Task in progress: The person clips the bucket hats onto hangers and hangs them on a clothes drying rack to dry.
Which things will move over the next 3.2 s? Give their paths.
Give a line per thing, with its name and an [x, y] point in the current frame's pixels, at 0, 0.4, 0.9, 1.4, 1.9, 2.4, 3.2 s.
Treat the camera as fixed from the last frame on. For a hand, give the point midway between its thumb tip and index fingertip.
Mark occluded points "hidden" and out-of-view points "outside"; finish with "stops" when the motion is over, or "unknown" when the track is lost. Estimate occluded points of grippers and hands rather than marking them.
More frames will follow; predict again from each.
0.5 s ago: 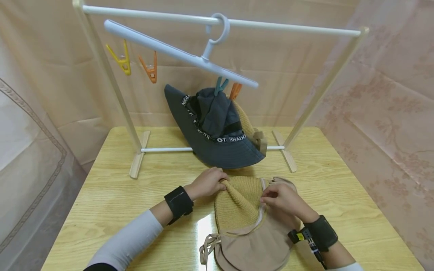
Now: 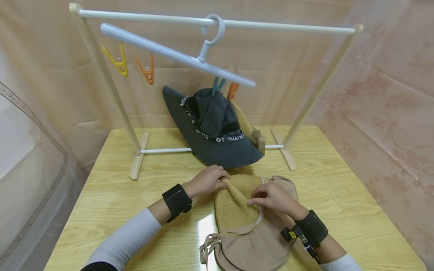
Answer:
tan bucket hat with yellow knit crown: [251, 220] [250, 219] [241, 221] [234, 221] [231, 220] [228, 218] [215, 210]
left hand: [230, 184] [230, 183] [228, 178] [227, 178] [224, 176] [214, 174] [214, 172]
right hand: [249, 202] [240, 202] [232, 197] [231, 198] [231, 197] [230, 192] [220, 181]

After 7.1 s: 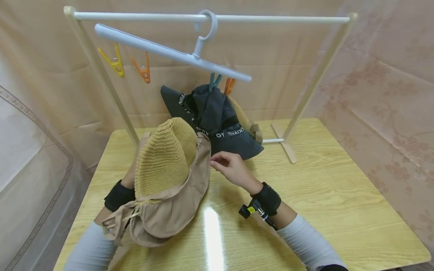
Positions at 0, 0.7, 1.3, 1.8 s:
tan bucket hat with yellow knit crown: [170, 181] [165, 172] [166, 163] [165, 156]
left hand: [160, 147] [153, 147] [149, 135] [150, 127]
right hand: [211, 162] [198, 164] [197, 142] [189, 122]

